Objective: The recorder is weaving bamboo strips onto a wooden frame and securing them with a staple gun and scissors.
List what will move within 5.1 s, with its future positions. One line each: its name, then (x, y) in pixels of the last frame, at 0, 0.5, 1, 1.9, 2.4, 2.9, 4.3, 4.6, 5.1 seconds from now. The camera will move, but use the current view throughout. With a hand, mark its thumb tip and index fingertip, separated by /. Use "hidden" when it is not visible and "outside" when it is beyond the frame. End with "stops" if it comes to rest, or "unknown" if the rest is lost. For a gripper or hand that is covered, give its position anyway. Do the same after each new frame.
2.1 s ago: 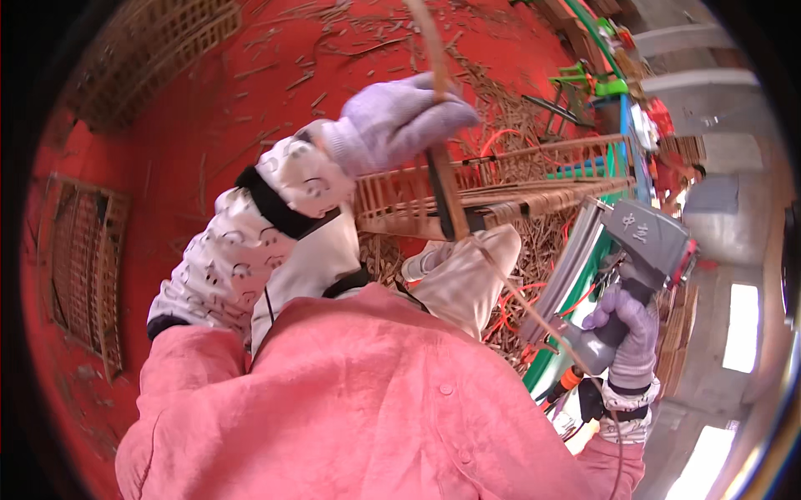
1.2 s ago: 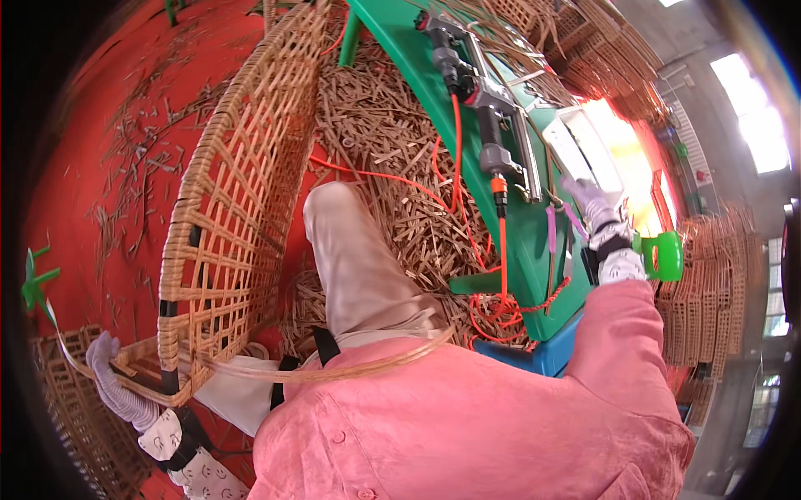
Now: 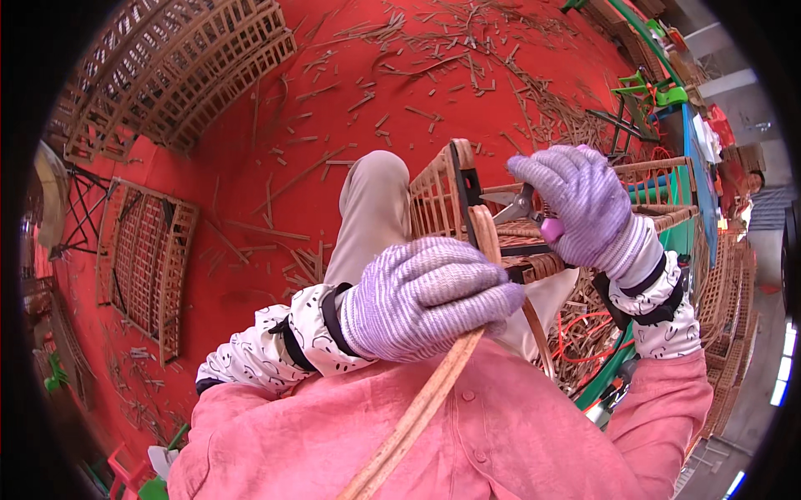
woven basket frame: (532, 244) (552, 207) (682, 267) (636, 224) (630, 220) (622, 241) (576, 249) (563, 240) (567, 215)
pink-handled scissors: (528, 209) (575, 188) (602, 376) (584, 440) hidden hidden hidden hidden hidden
bamboo strip: (444, 369) (404, 358) hidden hidden hidden hidden hidden hidden hidden
bamboo strip: (538, 331) (538, 331) (538, 331) (538, 331) (538, 331) (538, 331) (493, 305) (473, 299) (535, 258)
left hand: (481, 322)/(509, 292) (484, 320)/(510, 286) (572, 324)/(561, 272) (508, 210)/(484, 212) (513, 212)/(480, 215) (491, 222)/(458, 219) (435, 235)/(463, 187) (425, 210)/(473, 176) (443, 157)/(485, 126)
right hand: (546, 215)/(522, 159) (572, 214)/(568, 177) (581, 387)/(599, 315) (591, 426)/(600, 431) (637, 371)/(647, 370) (572, 251)/(595, 210) (492, 283)/(491, 247) (461, 260)/(461, 216) (504, 218)/(512, 188)

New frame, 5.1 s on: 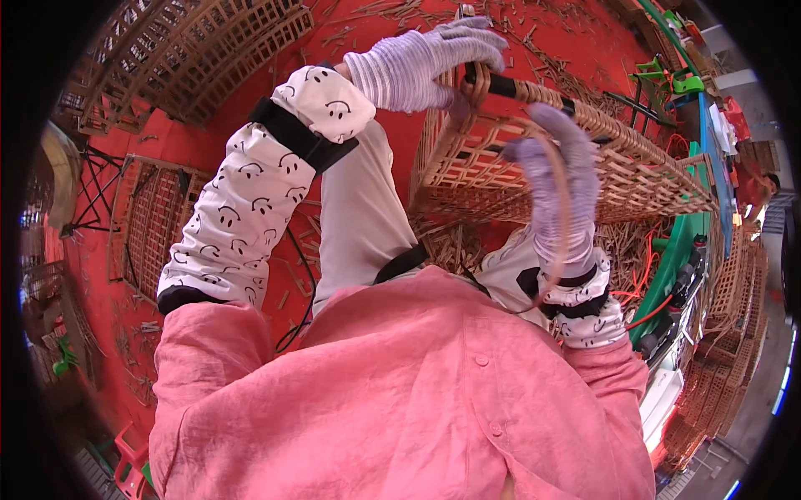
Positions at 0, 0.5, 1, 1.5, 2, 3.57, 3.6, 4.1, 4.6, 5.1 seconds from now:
woven basket frame: (588, 156) (576, 144) (583, 149) (606, 170) (539, 177) (646, 204) (653, 207) (638, 218) (571, 192) (553, 193)
bamboo strip: (559, 187) (527, 185) (527, 185) (531, 221) (552, 51) (535, 163) (537, 163) hidden hidden hidden
left hand: (464, 99)/(505, 67) (462, 95)/(506, 54) (471, 107)/(497, 41) (471, 141)/(487, 84) (520, 174)/(529, 91) (513, 177)/(521, 145) (515, 178)/(521, 146) (489, 184)/(498, 126) (476, 157)/(474, 130) (469, 192)/(475, 165)
right hand: (526, 149)/(533, 124) (455, 170)/(458, 136) (443, 177)/(439, 140) (515, 167)/(514, 147) (597, 99)/(573, 141) (540, 174)/(541, 140) (534, 177)/(536, 144) (488, 180)/(496, 160) (502, 160)/(493, 141) (510, 170)/(472, 128)

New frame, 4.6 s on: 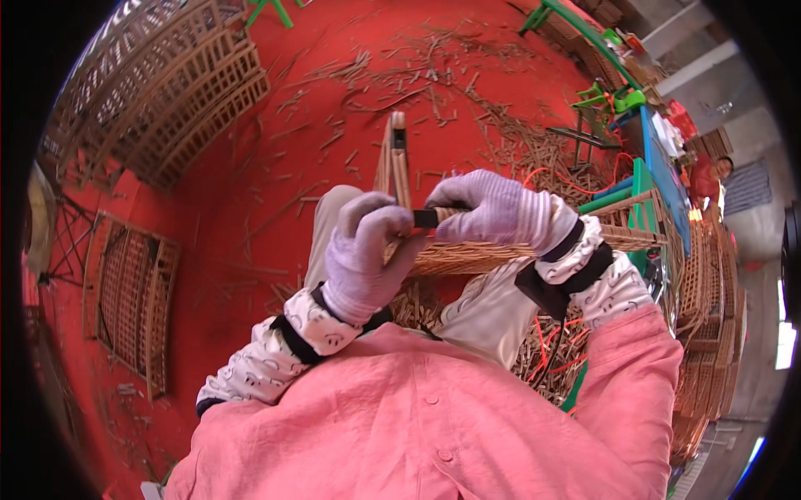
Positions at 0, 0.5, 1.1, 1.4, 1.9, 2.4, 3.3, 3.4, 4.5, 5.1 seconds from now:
woven basket frame: (501, 254) (485, 257) (496, 269) (492, 275) (491, 263) (466, 267) (479, 266) (478, 266) (480, 276) (468, 265)
bamboo strip: hidden hidden (431, 245) (438, 199) (432, 167) (426, 152) (429, 236) (428, 241) (414, 168) (400, 268)
left hand: (413, 236)/(407, 216) (409, 267)/(410, 246) (471, 283)/(460, 286) (454, 223)/(415, 212) (453, 135)/(412, 111) (458, 109)/(431, 92) (432, 304)/(421, 253) (435, 295)/(434, 257) (398, 139)/(389, 120) (399, 288)/(400, 271)
right hand: (435, 235)/(429, 216) (443, 244)/(408, 207) (431, 242)/(408, 199) (437, 238)/(448, 203) (435, 243)/(436, 211) (436, 242)/(428, 208) (437, 251)/(405, 209) (434, 251)/(409, 207) (427, 246)/(417, 209) (430, 253)/(414, 223)

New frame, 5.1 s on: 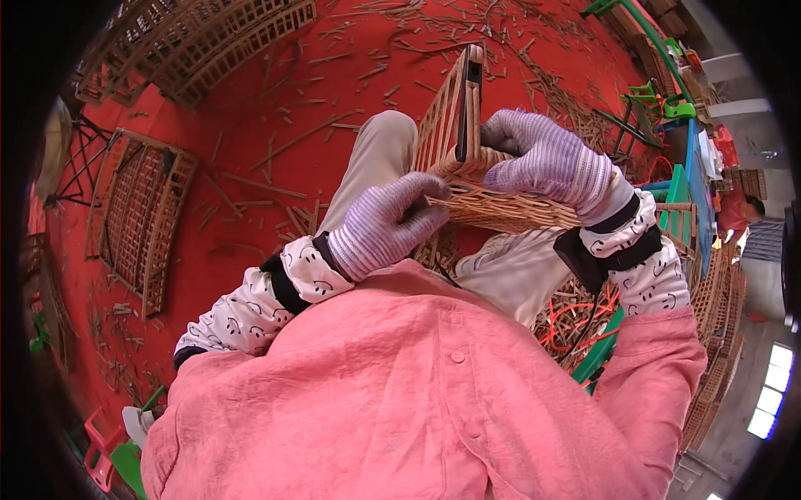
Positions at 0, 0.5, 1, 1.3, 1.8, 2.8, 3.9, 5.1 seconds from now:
woven basket frame: (519, 206) (526, 213) (536, 226) (607, 238) (629, 242) (652, 235) (612, 192) (575, 156)
large gray staple gun: hidden hidden hidden hidden (664, 375) (664, 375) (664, 375) (677, 337)
bamboo strip: (438, 200) (479, 162) (477, 160) (451, 255) (417, 208) (529, 186) (486, 109) (486, 2)
left hand: (437, 217)/(441, 200) (494, 187)/(486, 177) (486, 185)/(484, 200) (484, 197)/(456, 244) (442, 186)/(462, 150) (496, 243)/(508, 227) (505, 156)/(526, 140) (504, 70)/(509, 70)
right hand: (483, 183)/(468, 150) (494, 163)/(463, 134) (491, 164)/(462, 132) (493, 201)/(491, 166) (439, 211)/(439, 192) (557, 240)/(530, 267) (629, 271)/(630, 257) (661, 348)/(664, 337)

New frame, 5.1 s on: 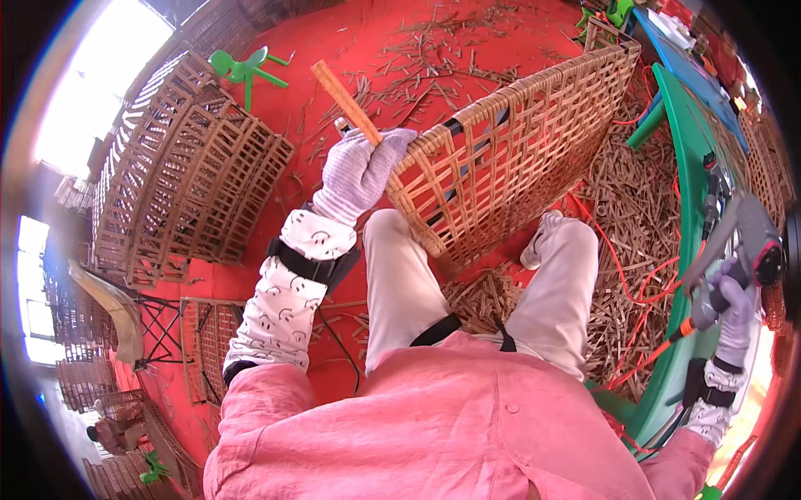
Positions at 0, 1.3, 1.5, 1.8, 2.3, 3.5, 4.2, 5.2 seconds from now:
woven basket frame: (513, 162) (519, 147) (516, 150) (520, 150) (527, 146) (557, 168) (525, 206) (496, 226)
large gray staple gun: (736, 256) (482, 255) (479, 255) (483, 257) (516, 234) (708, 313) stops
pink-handled scissors: (690, 403) (690, 403) (690, 403) (690, 403) (690, 403) (690, 403) (726, 348) (462, 227)
bamboo strip: (347, 102) (348, 98) (351, 99) (350, 100) (351, 99) hidden (452, 285) (468, 280)
left hand: (401, 143)/(409, 137) (394, 137)/(408, 138) (397, 140)/(410, 143) (397, 139)/(409, 143) (397, 142)/(412, 149) (420, 183)/(404, 164) (461, 259)/(437, 190) (460, 267)/(442, 179)
right hand: (729, 278)/(729, 262) (454, 304)/(459, 257) (464, 302)/(463, 250) (465, 306)/(467, 253) (495, 292)/(515, 237) (703, 392)/(712, 398) (716, 355)/(736, 338) (512, 208)/(503, 173)

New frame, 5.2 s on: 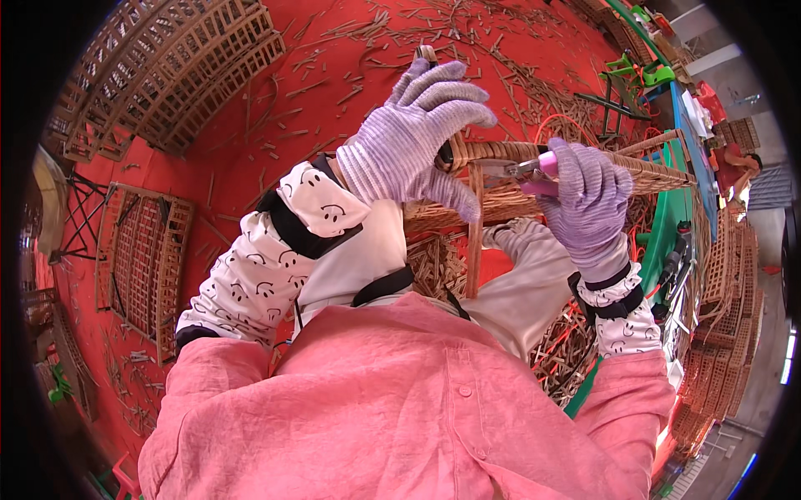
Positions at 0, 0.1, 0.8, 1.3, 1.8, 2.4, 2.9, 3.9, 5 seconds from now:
woven basket frame: (526, 187) (527, 189) (557, 188) (602, 201) (614, 197) (632, 190) (585, 166) (502, 99) (481, 103)
pink-handled scissors: (528, 169) (530, 167) (670, 243) (608, 429) (637, 456) (637, 456) (637, 456) (603, 434) (607, 438)
bamboo strip: (474, 231) (477, 232) (472, 212) (467, 195) (459, 238) (500, 169) (585, 278) hidden hidden
left hand: (466, 215)/(490, 117) (466, 212)/(490, 115) (443, 188)/(493, 135) (498, 191)/(492, 176) (472, 221)/(466, 203) (459, 218)/(512, 149) (474, 120)/(480, 97) outside (414, 36)/(413, 45)
right hand: (533, 178)/(555, 141) (533, 175)/(556, 138) (648, 254)/(680, 233) (601, 427)/(610, 432) (541, 284)/(576, 247) (492, 200)/(463, 196) (593, 336)/(596, 324) (588, 429)/(584, 435) (594, 434)/(597, 438)

